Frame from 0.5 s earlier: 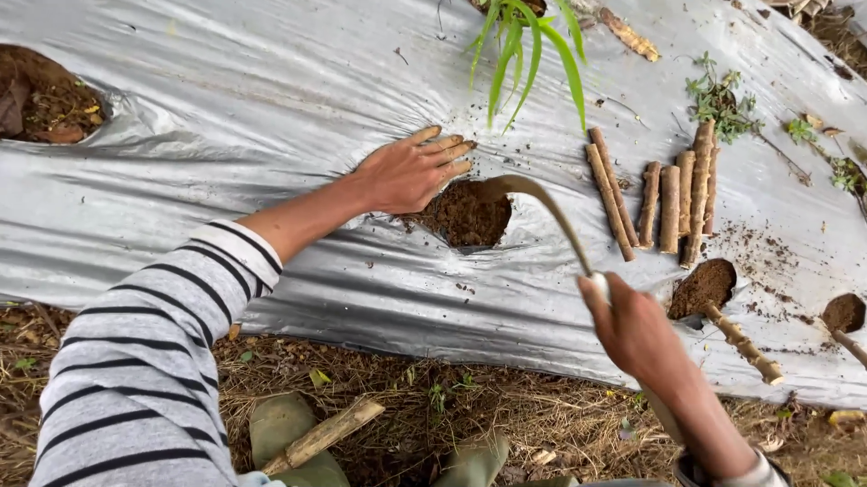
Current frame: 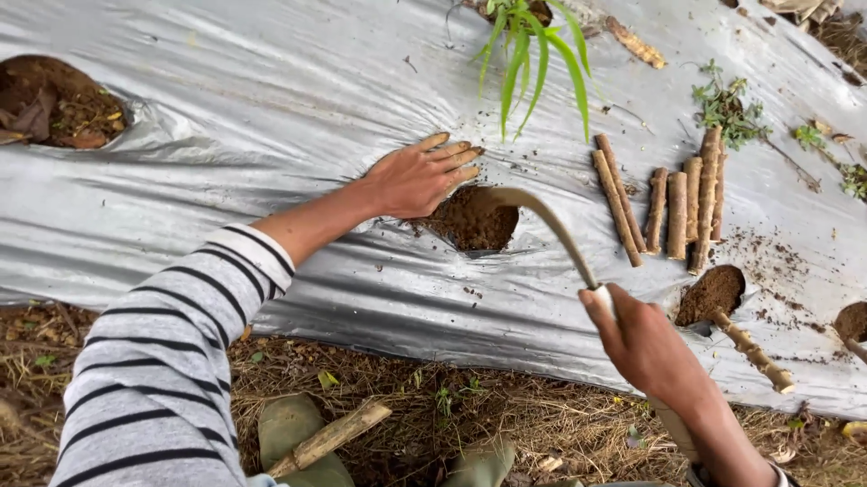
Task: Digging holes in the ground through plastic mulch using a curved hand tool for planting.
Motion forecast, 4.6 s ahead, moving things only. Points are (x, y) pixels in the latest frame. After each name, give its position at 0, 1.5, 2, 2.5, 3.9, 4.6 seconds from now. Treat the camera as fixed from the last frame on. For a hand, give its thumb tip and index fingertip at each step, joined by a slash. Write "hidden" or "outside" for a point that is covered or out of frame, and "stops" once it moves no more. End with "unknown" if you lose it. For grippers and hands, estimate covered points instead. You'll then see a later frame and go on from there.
curved sickle with wooden handle: (589, 277) (593, 285) (597, 293) (574, 269) (531, 282) (596, 273)
left hand: (454, 182)/(477, 167) (449, 184)/(473, 169) (450, 186)/(475, 170) (446, 186)/(466, 168) (479, 213)/(487, 209) (466, 211)/(464, 210)
right hand: (585, 302)/(593, 329) (587, 306)/(596, 325) (596, 318)/(604, 343) (574, 290)/(589, 308) (535, 303)/(536, 314) (590, 293)/(577, 319)

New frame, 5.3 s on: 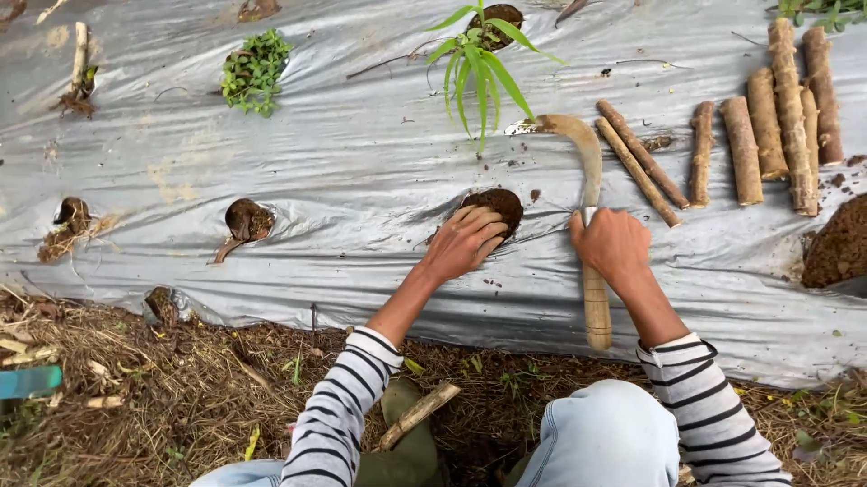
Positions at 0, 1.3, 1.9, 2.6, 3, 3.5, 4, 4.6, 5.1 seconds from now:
curved sickle with wooden handle: (591, 200) (569, 201) (571, 205) (572, 201) (570, 203) (572, 204) (570, 205) (557, 228) (551, 227)
left hand: (502, 239)/(504, 227) (479, 209)/(472, 207) (417, 200)/(422, 186) (500, 214)/(494, 199) (498, 227)/(489, 214) (504, 229)/(501, 221) (424, 202)/(424, 186) (427, 215)/(427, 195) (422, 220)/(416, 197)
right hand: (572, 216)/(599, 239) (555, 222)/(587, 239) (558, 226)/(587, 242) (560, 221)/(588, 238) (558, 223)/(586, 240) (559, 226)/(587, 242) (559, 225)/(587, 241) (549, 246)/(580, 254) (546, 245)/(579, 247)

